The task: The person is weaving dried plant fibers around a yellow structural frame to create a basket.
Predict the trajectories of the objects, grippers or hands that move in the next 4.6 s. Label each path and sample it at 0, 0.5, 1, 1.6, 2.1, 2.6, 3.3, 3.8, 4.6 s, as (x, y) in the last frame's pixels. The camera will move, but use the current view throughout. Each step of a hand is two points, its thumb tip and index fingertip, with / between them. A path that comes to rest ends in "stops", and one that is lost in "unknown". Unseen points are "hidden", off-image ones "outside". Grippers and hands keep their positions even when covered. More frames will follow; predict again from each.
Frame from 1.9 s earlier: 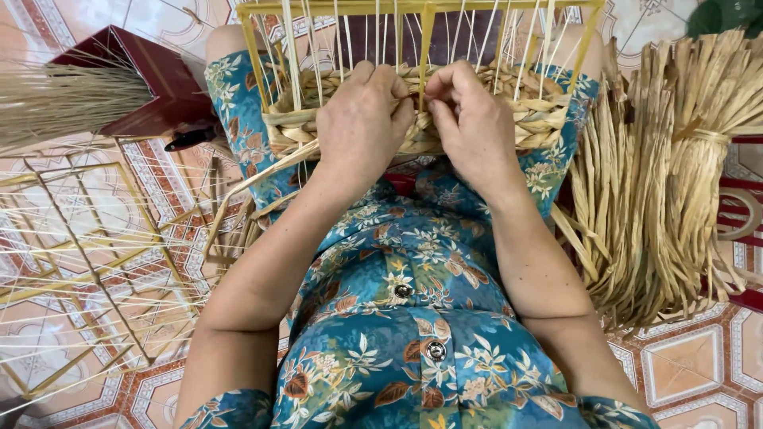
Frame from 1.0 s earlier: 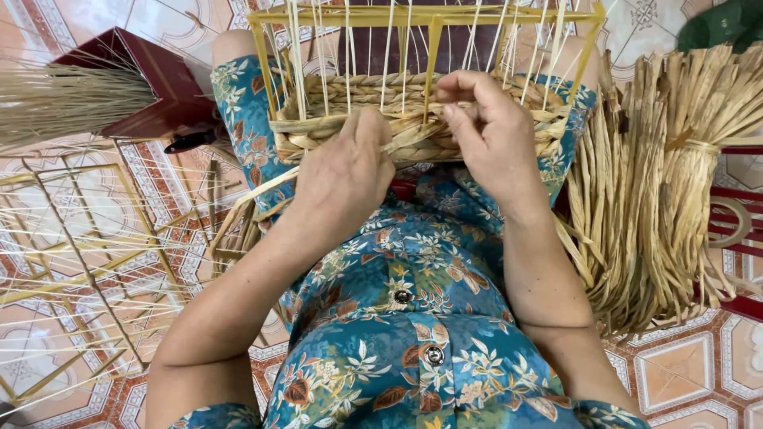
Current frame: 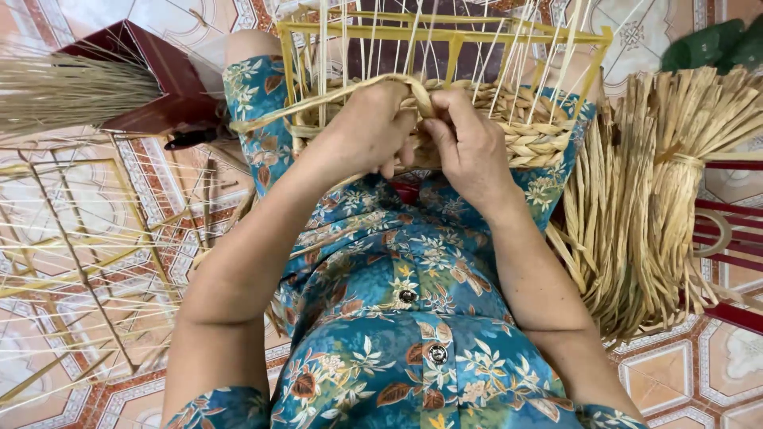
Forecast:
left hand: (406, 103)/(410, 111) (388, 106)/(379, 43) (405, 132)/(393, 123) (428, 146)/(423, 140) (392, 188)/(389, 121) (377, 110)/(361, 92) (370, 117)/(367, 77) (374, 156)/(359, 132) (364, 149)/(351, 137)
right hand: (429, 118)/(433, 105) (412, 115)/(404, 102) (422, 110)/(422, 101) (422, 112)/(422, 102) (420, 112)/(423, 97) (393, 124)/(398, 111) (399, 121)/(390, 98) (406, 105)/(410, 96) (389, 108)/(388, 99)

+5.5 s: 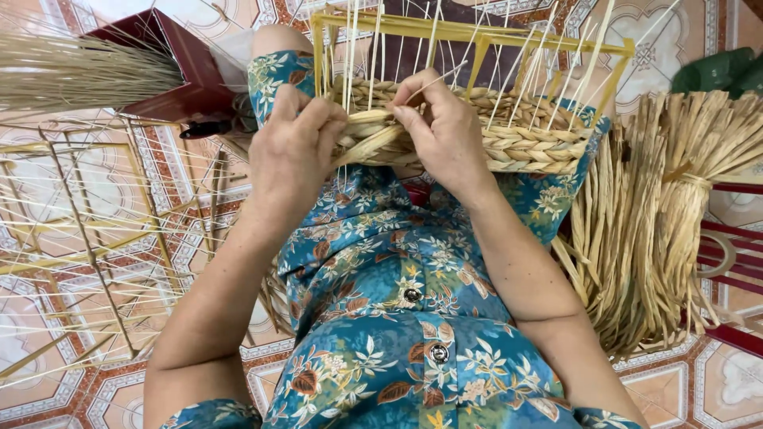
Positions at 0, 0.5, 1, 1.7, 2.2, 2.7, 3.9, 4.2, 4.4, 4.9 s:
left hand: (342, 125)/(336, 108) (317, 128)/(332, 102) (360, 98)/(364, 99) (315, 127)/(284, 93) (348, 146)/(333, 128) (245, 109)/(224, 105) (307, 123)/(211, 58) (334, 124)/(326, 114) (352, 122)/(341, 119) (300, 122)/(280, 113)
right hand: (396, 112)/(399, 105) (392, 117)/(386, 104) (383, 107)/(384, 98) (366, 108)/(366, 104) (396, 92)/(396, 89) (351, 116)/(353, 110) (343, 108)/(335, 102) (356, 102)/(350, 84) (362, 102)/(358, 80) (351, 109)/(344, 102)

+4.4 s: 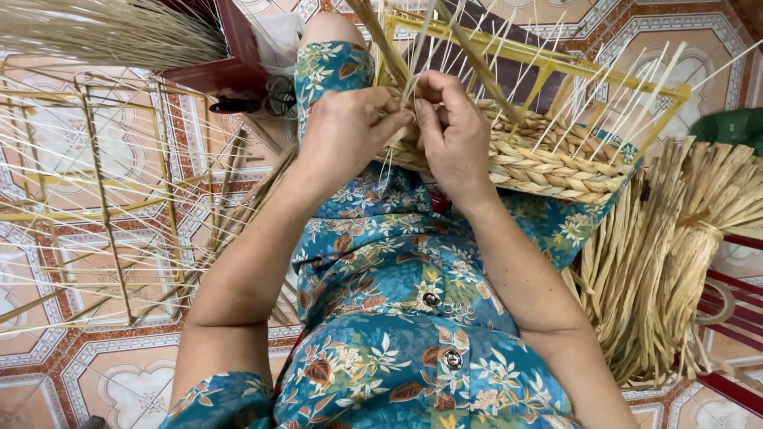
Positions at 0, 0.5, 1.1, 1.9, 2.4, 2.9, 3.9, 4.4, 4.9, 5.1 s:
woven basket with yellow frame: (515, 117) (514, 115) (519, 115) (517, 118) (503, 116) (486, 119) (513, 103) (503, 100) (502, 110) (511, 106)
left hand: (405, 121)/(393, 117) (354, 113)/(334, 102) (340, 124)/(368, 92) (369, 104)/(375, 88) (354, 83)/(363, 82) (332, 89)/(339, 90) (251, 83)/(266, 81) (285, 109)/(292, 120) (349, 107)/(349, 85) (355, 97)/(349, 93)
right hand: (417, 103)/(418, 82) (405, 108)/(400, 101) (414, 105)/(404, 94) (394, 101)/(402, 81) (359, 128)/(375, 107) (410, 389)/(442, 356) (435, 233)/(429, 249) (393, 95)/(388, 80) (380, 96)/(379, 88) (362, 96)/(374, 90)

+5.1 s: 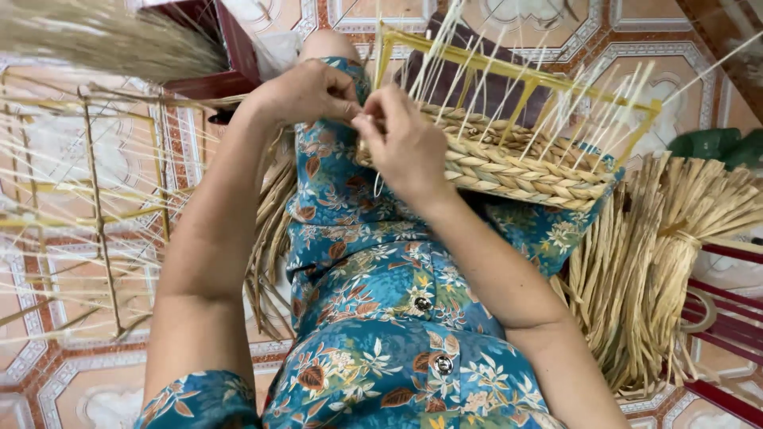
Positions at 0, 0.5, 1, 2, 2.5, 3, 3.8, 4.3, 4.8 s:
woven basket with yellow frame: (501, 125) (518, 113) (510, 146) (503, 141) (499, 139) (510, 143) (511, 144) (502, 144) (501, 141)
left hand: (354, 117)/(348, 113) (318, 57)/(327, 44) (408, 158)/(416, 92) (528, 201)/(540, 218) (554, 203)/(551, 202) (596, 253)/(612, 232) (516, 198)/(539, 172) (521, 255)/(551, 212) (479, 208)/(473, 209)
right hand: (361, 116)/(372, 111) (471, 104)/(479, 98) (599, 201)/(601, 187) (570, 205)/(583, 190) (581, 207)/(587, 197) (597, 193)/(596, 181) (548, 206)/(567, 189) (577, 183)/(587, 182) (538, 204)/(547, 184)

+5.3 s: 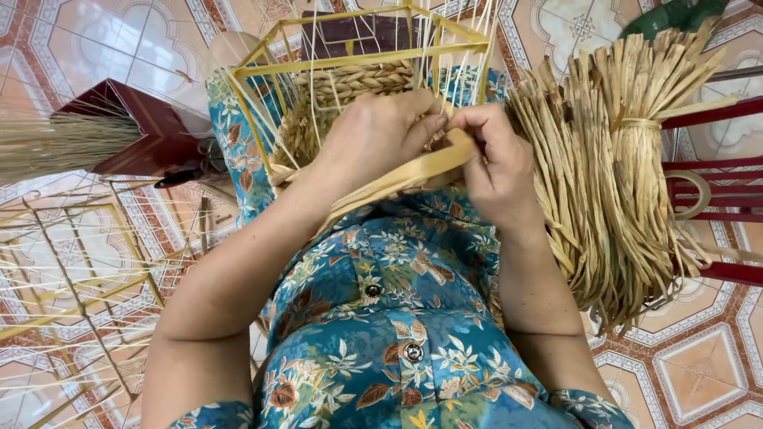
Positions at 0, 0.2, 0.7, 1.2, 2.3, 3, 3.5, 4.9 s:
woven basket with yellow frame: (364, 110) (360, 112) (369, 106) (368, 111) (359, 114) (368, 116) (391, 112) (400, 113)
left hand: (435, 132)/(429, 131) (442, 186)/(428, 179) (312, 171)/(307, 155) (386, 184)/(382, 169) (395, 198)/(340, 120) (360, 170)/(364, 155) (340, 175)/(338, 158) (283, 182)/(265, 183)
right hand: (456, 134)/(457, 125) (449, 129)/(444, 121) (440, 130)/(441, 122) (418, 177)/(417, 141) (401, 149)/(398, 134) unknown

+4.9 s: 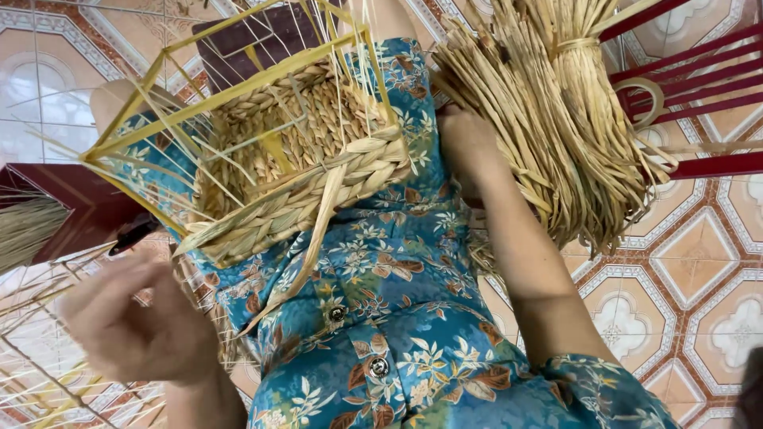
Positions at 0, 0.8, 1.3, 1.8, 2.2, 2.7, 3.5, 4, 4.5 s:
woven basket with yellow frame: (274, 141) (285, 133) (232, 174) (207, 183) (180, 196) (193, 187) (187, 196) (182, 198) (208, 181)
single dried fiber strand: hidden hidden (345, 250) outside (179, 306) (179, 301) (177, 321) (167, 124) (242, 201)
left hand: (169, 257)/(145, 267) (313, 226)/(315, 209) (323, 302)/(312, 207) (9, 377)/(5, 345) (303, 225)/(288, 207) (303, 205)/(289, 198) (271, 256)/(259, 197) (269, 244)/(261, 209) (270, 198)/(263, 168)
right hand: (448, 132)/(439, 128) (522, 91)/(525, 91) (392, 222)/(383, 207) (378, 158)/(363, 138) (326, 172)/(326, 162) (349, 202)/(355, 192) (323, 155)/(321, 147) (301, 180)/(296, 159) (324, 195)/(282, 178)

